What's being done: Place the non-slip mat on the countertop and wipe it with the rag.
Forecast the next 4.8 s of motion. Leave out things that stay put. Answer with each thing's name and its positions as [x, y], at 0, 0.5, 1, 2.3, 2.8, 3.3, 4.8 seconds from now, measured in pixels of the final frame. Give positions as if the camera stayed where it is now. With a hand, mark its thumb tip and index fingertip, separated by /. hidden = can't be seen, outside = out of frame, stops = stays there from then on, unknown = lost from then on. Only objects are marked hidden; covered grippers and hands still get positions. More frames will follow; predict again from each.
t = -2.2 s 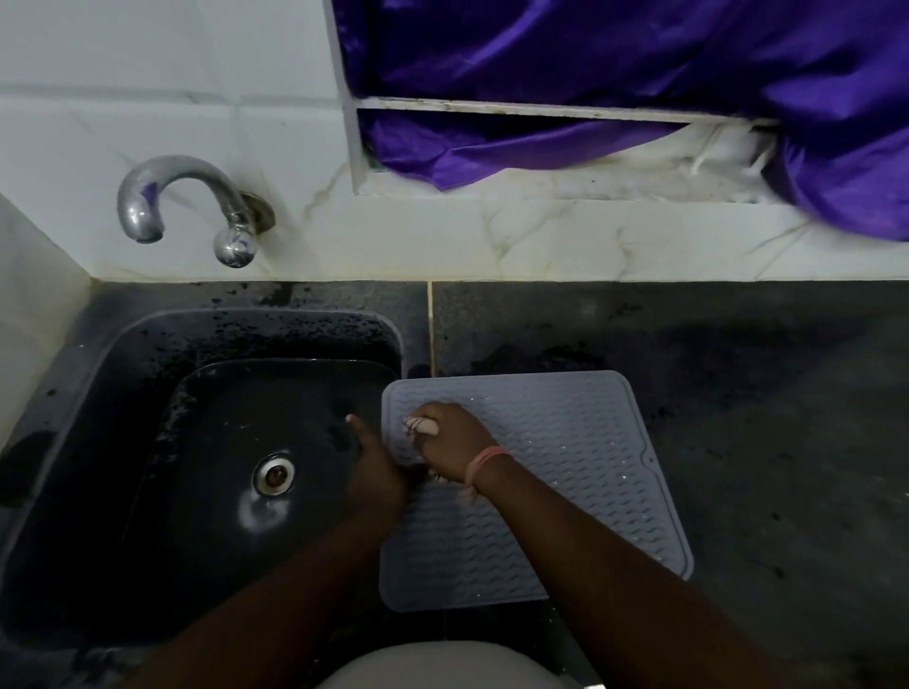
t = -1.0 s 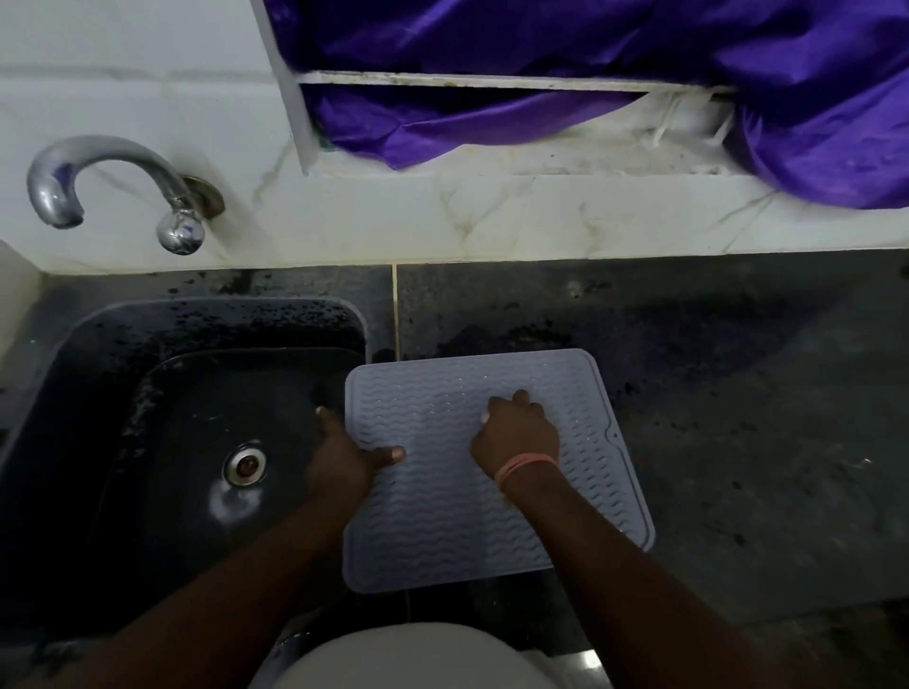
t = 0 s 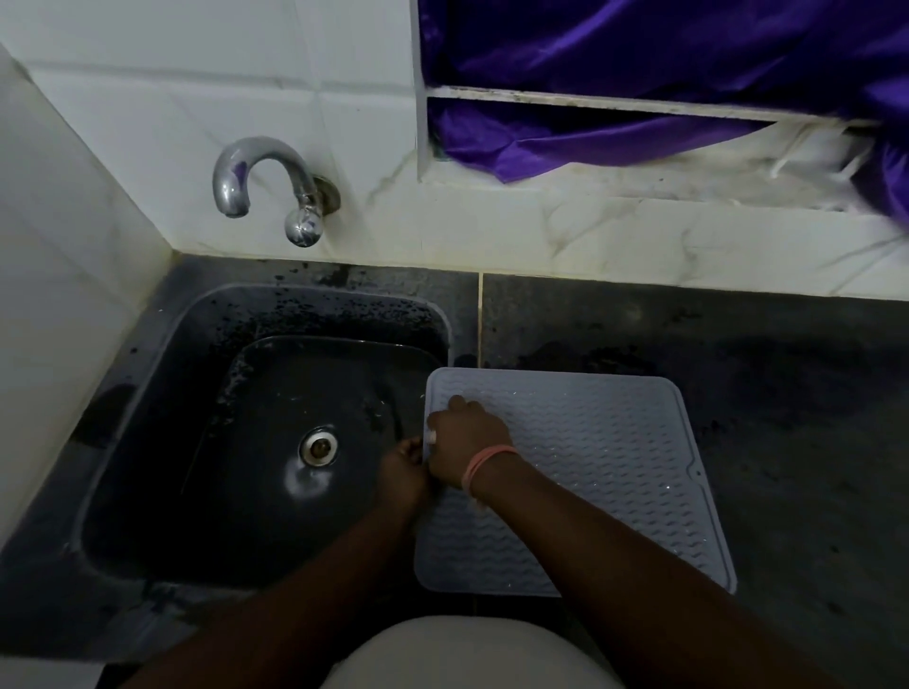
checkered cloth rag: [432, 438] [642, 455] [667, 456] [462, 442] [677, 467] hidden [555, 464]
left hand: [442, 456]/[440, 446] [461, 470]/[464, 433] [464, 483]/[447, 433] [459, 466]/[402, 401] [459, 482]/[442, 428] [460, 479]/[440, 429] [470, 480]/[412, 410]
right hand: [429, 447]/[436, 426] [634, 460]/[634, 448] [668, 463]/[672, 449] [459, 451]/[450, 441] [671, 473]/[678, 469] [624, 471]/[628, 456] [537, 448]/[539, 445]

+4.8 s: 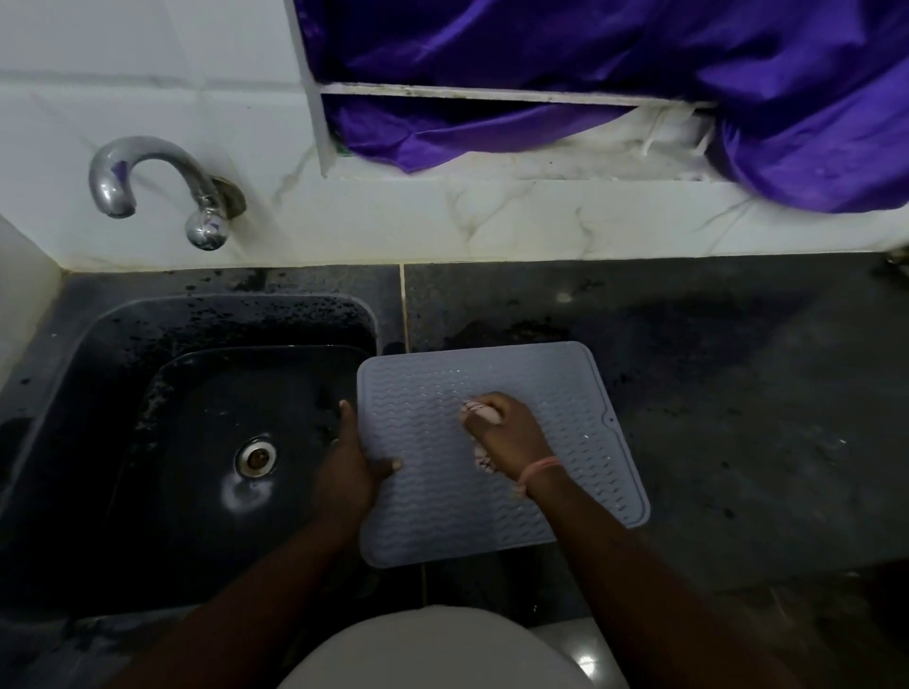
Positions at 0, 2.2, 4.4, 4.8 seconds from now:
checkered cloth rag: [481, 428] [400, 438] [390, 474] [404, 470]
left hand: [406, 457]/[342, 400] [391, 455]/[336, 409] [383, 477]/[353, 450] [425, 481]/[337, 425]
right hand: [464, 415]/[465, 414] [383, 431]/[383, 439] [403, 439]/[402, 452] [381, 440]/[385, 451]

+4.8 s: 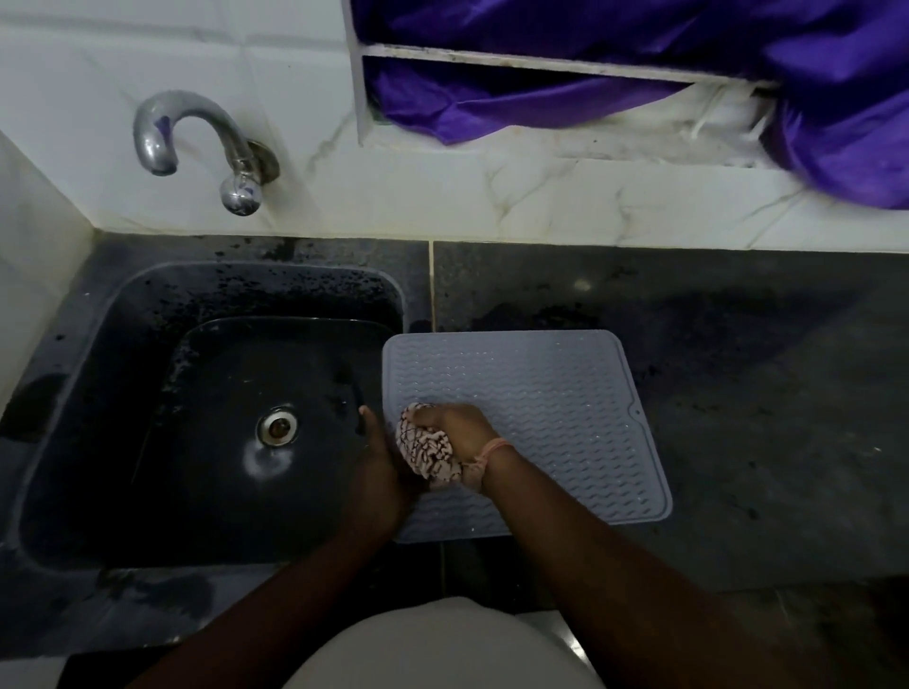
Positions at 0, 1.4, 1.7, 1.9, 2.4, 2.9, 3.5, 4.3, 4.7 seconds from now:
checkered cloth rag: [429, 449] [509, 455] [443, 467] [415, 465] [452, 470] [624, 455] [550, 459] [414, 487] [418, 474]
left hand: [450, 461]/[364, 400] [450, 481]/[386, 413] [433, 463]/[374, 417] unknown
right hand: [408, 417]/[410, 428] [524, 424]/[527, 437] [452, 432]/[459, 448] [420, 429]/[424, 444] [434, 437]/[432, 440] [637, 427]/[635, 442] [556, 420]/[561, 434] [406, 449]/[413, 462] [404, 444]/[409, 450]

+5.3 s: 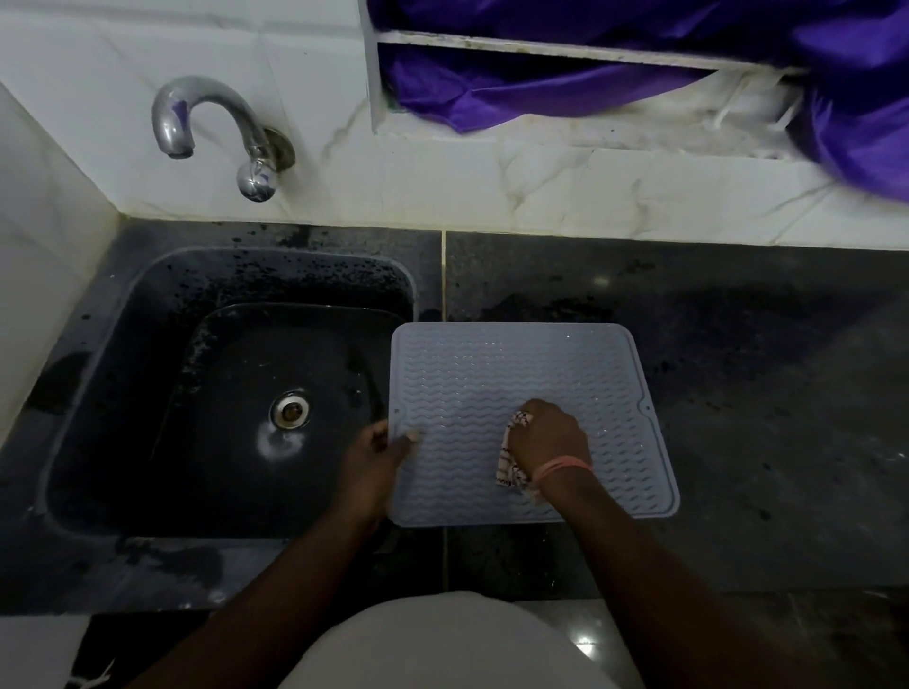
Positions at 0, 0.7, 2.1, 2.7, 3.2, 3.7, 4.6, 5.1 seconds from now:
checkered cloth rag: [510, 455] [426, 463] [630, 453] [628, 463] [590, 488] [630, 481] [638, 440] [566, 430]
left hand: [420, 436]/[409, 425] [395, 440]/[408, 426] [421, 486]/[409, 415] [578, 420]/[585, 444] [599, 432]/[592, 444] [547, 445]/[541, 437] [449, 468]/[399, 382] [399, 451]/[413, 433]
right hand: [521, 424]/[521, 427] [428, 415]/[436, 421] [636, 422]/[647, 425] [693, 459]/[645, 432] [628, 458]/[576, 450] [637, 450]/[633, 455] [639, 433]/[642, 433] [569, 435]/[576, 433]

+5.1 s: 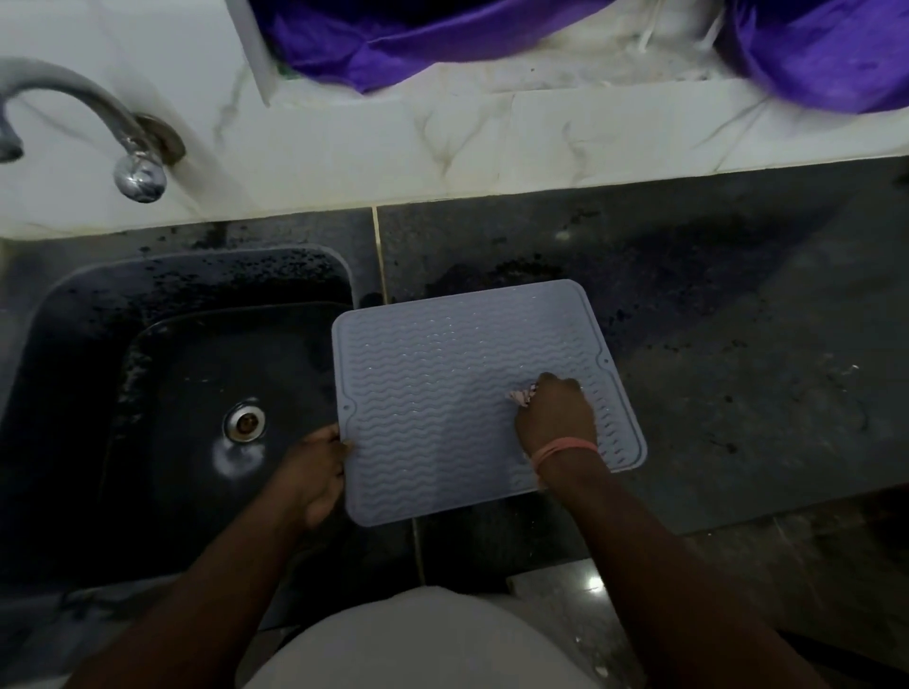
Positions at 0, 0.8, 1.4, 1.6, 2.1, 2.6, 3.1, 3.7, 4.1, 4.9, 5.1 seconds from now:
checkered cloth rag: [525, 398] [521, 385] [459, 386] [315, 466] [388, 416] [533, 413] [571, 398] [444, 426] [457, 444] [467, 422] [415, 432]
left hand: [357, 448]/[369, 427] [348, 432]/[365, 411] [337, 441]/[354, 417] [303, 415]/[346, 425] [293, 410]/[346, 429] [348, 434]/[356, 419] [383, 459]/[383, 409] [395, 474]/[396, 404] stops
right hand: [529, 402]/[537, 399] [516, 384]/[532, 383] [456, 390]/[460, 395] [304, 456]/[314, 455] [383, 415]/[395, 424] [527, 393]/[535, 415] [569, 399]/[584, 401] [439, 428]/[451, 427] [443, 413]/[454, 425] [463, 427]/[476, 425] [407, 440]/[424, 432]

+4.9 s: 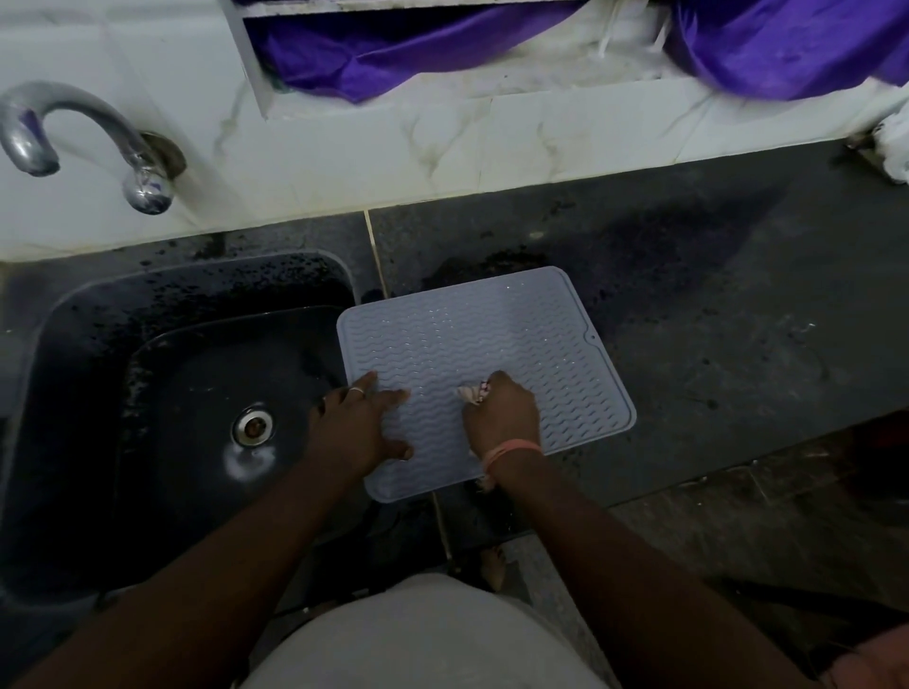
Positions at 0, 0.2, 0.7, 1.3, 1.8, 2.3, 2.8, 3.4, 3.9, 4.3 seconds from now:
checkered cloth rag: [474, 398] [428, 411] [416, 422] [440, 434] [594, 380] [533, 417] [467, 447] [388, 469] [528, 447] [596, 412]
left hand: [415, 452]/[403, 388] [415, 451]/[405, 384] [372, 442]/[374, 425] [363, 446]/[379, 430] [392, 455]/[379, 429] [392, 454]/[380, 432] [393, 452]/[381, 438] [368, 459]/[381, 444] [373, 444]/[383, 436] [387, 457]/[383, 444]
right hand: [471, 402]/[483, 400] [421, 418]/[436, 410] [411, 417]/[425, 415] [419, 409]/[427, 410] [580, 368]/[604, 369] [522, 387]/[541, 399] [456, 411]/[472, 415] [376, 442]/[389, 439] [517, 416]/[522, 422] [591, 373]/[603, 387]

